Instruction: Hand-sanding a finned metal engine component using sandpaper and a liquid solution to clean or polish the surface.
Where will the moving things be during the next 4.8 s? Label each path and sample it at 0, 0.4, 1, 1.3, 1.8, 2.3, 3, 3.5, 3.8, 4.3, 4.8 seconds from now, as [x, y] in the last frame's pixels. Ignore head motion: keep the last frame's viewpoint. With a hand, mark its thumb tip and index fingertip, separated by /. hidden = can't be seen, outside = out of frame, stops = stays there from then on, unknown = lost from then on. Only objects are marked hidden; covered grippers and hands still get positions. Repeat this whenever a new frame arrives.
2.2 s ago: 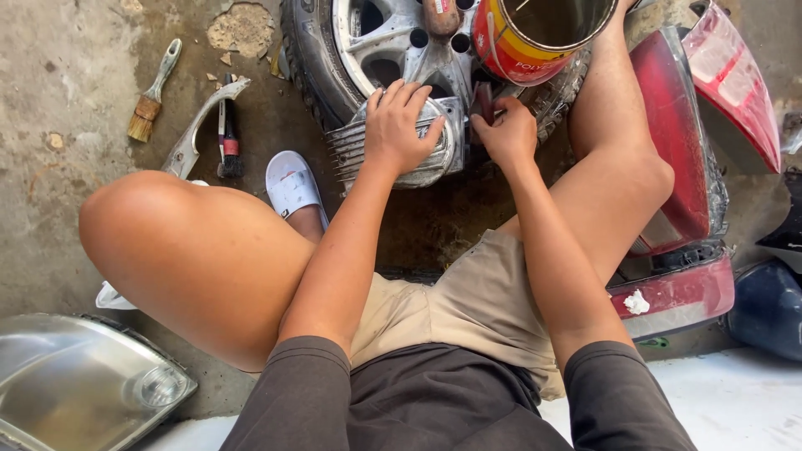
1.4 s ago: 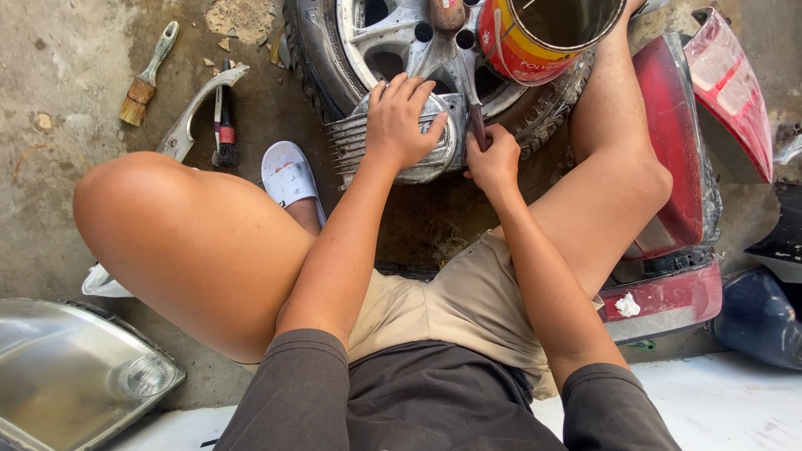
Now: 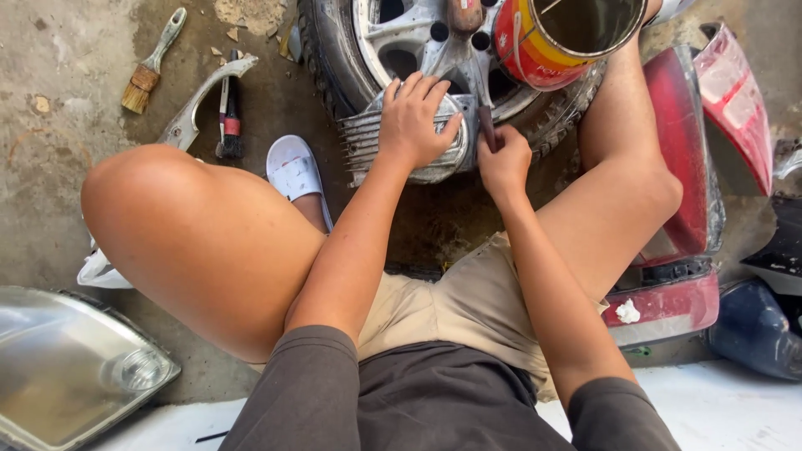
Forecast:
folded dark brown sandpaper: [487, 128] [485, 109] [487, 117] [488, 117] [486, 125] [486, 163] [489, 158] [510, 148] [492, 140] [497, 91] [554, 116]
left hand: [456, 113]/[445, 83] [459, 125]/[448, 94] [459, 122]/[447, 90] [461, 122]/[449, 91] [459, 121]/[447, 90] [463, 122]/[452, 90] [461, 117]/[448, 86] [464, 116]/[451, 85] [466, 123]/[449, 84] [455, 175]/[461, 111] [468, 150]/[469, 90]
right hand: [484, 140]/[489, 146] [483, 117]/[486, 120] [484, 126]/[488, 129] [484, 124]/[487, 131] [484, 135]/[492, 141] [483, 171]/[486, 177] [483, 169]/[488, 176] [502, 156]/[503, 165] [485, 148]/[490, 156] [489, 100]/[493, 110] [547, 119]/[542, 132]

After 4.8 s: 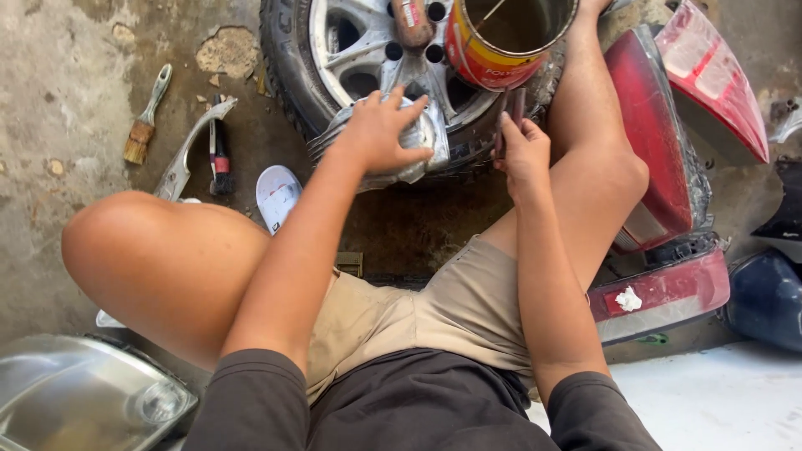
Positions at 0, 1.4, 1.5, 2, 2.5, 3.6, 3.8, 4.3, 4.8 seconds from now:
finned silver engine cover: [382, 142] [358, 133] [371, 128] [364, 127] stops
folded dark brown sandpaper: [513, 110] [427, 109] [449, 91] [451, 103] [439, 107] [452, 105] [456, 106] [448, 116] [435, 116]
left hand: [433, 157]/[426, 99] [407, 126]/[399, 106] [407, 117]/[410, 80] [410, 101]/[408, 74] stops
right hand: [507, 114]/[504, 128] [425, 119]/[429, 117] [446, 104]/[447, 105] [444, 106]/[446, 141] [426, 114]/[423, 139] [443, 109]/[435, 139] [448, 108]/[440, 143] [441, 113]/[425, 149] [424, 120]/[426, 159]

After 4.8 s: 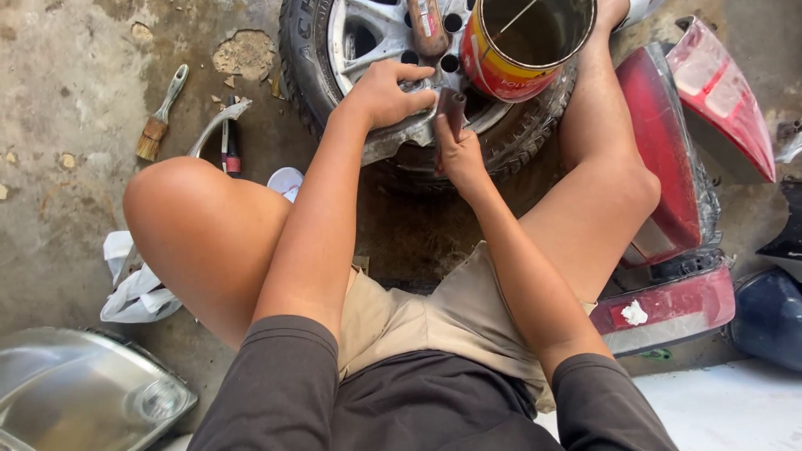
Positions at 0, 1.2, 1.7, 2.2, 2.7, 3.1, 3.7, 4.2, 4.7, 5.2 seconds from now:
folded dark brown sandpaper: [451, 114] [474, 104] [474, 108] [466, 110] [454, 121] [472, 113] [455, 120] [461, 117] [469, 115] [471, 115]
right hand: [441, 118]/[441, 156] [467, 107]/[463, 136] [467, 110]/[459, 145] [459, 116]/[450, 150] [446, 123]/[437, 162] [470, 113]/[451, 153] [446, 122]/[435, 159] [455, 115]/[441, 152] [464, 117]/[446, 153] [469, 114]/[448, 151]

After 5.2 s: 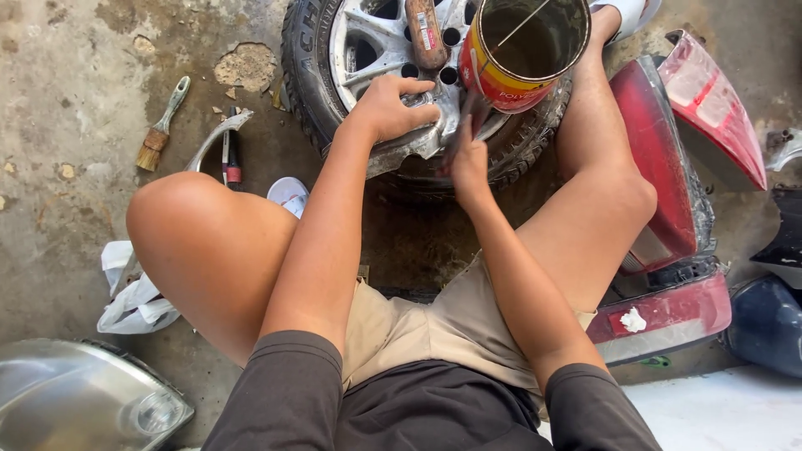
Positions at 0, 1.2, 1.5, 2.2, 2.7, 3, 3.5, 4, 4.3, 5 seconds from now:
finned silver engine cover: [387, 133] [386, 138] [385, 134] [386, 146] [386, 166] [382, 167] [386, 169] [392, 165] [400, 155] [405, 121]
folded dark brown sandpaper: [471, 119] [469, 100] [474, 105] [464, 149] [464, 157] [450, 161] [453, 158] [458, 163] [461, 145] [444, 153]
left hand: [432, 117]/[428, 88] [444, 113]/[431, 88] [432, 118]/[429, 91] [441, 154]/[443, 117] [417, 204]/[448, 161] [407, 213]/[420, 135] [416, 213]/[426, 133] [413, 212]/[426, 143] [416, 200]/[424, 132] [434, 164]/[404, 104]
right hand: [469, 118]/[448, 155] [461, 99]/[485, 80] [465, 108]/[484, 93] [455, 148]/[469, 132] [457, 163]/[470, 140] [444, 169]/[451, 146] [444, 162]/[453, 148] [449, 167]/[451, 163] [453, 141]/[452, 150] [440, 156]/[444, 158]

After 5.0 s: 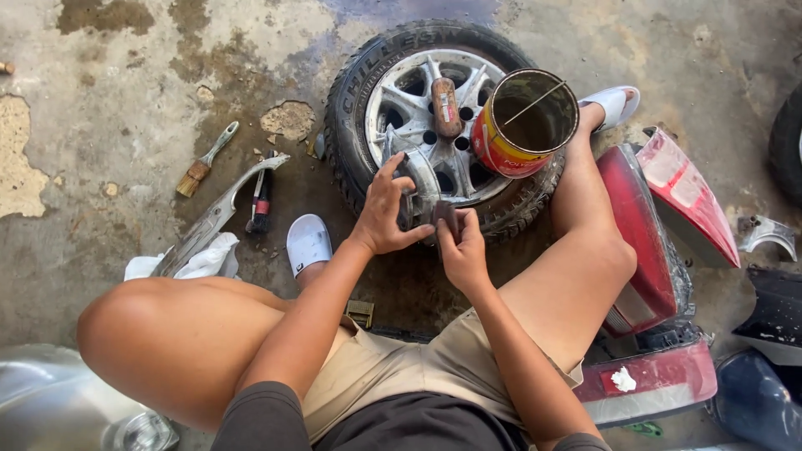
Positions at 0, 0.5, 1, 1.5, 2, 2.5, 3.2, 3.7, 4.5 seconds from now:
folded dark brown sandpaper: [446, 219] [448, 209] [440, 205] [432, 198] [428, 202] [429, 218] [430, 206] [421, 234] [423, 238]
left hand: [436, 228]/[415, 174] [412, 183]/[411, 186] [405, 173]/[403, 178] [417, 149]/[426, 135] [431, 155]/[423, 142] [439, 162]/[431, 148] [434, 162]/[428, 149] [443, 166]/[435, 151] [443, 168]/[436, 152]
right hand: [442, 222]/[445, 223] [440, 210]/[448, 201] [433, 210]/[438, 201] [427, 207]/[441, 192] [420, 206]/[437, 209] [426, 230]/[445, 233] [425, 215]/[449, 230] [423, 241]/[453, 250] [424, 247]/[445, 251]

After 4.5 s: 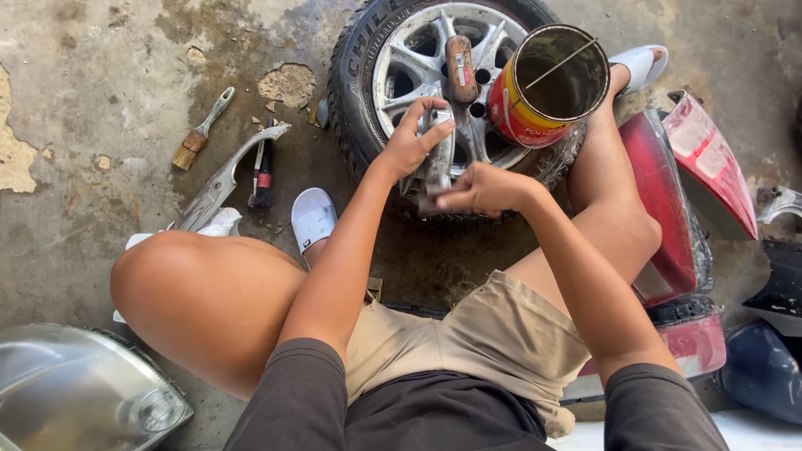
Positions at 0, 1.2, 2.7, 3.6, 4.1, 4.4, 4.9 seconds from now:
finned silver engine cover: [434, 155] [431, 157] [433, 152] [435, 149] [446, 146] [446, 145] [438, 131]
folded dark brown sandpaper: [435, 198] [455, 192] [455, 176] [464, 192] [473, 190] stops
left hand: [457, 125]/[448, 107] [452, 119]/[445, 105] [448, 109]/[445, 101] [454, 112]/[447, 101] [471, 124]/[448, 103] [472, 125]/[448, 103] [462, 126]/[438, 97]
right hand: [437, 208]/[457, 212] [445, 206]/[447, 204] [448, 185]/[450, 198] [459, 196]/[454, 201] [466, 194]/[464, 198] [466, 191]/[465, 196] [467, 194]/[461, 192]

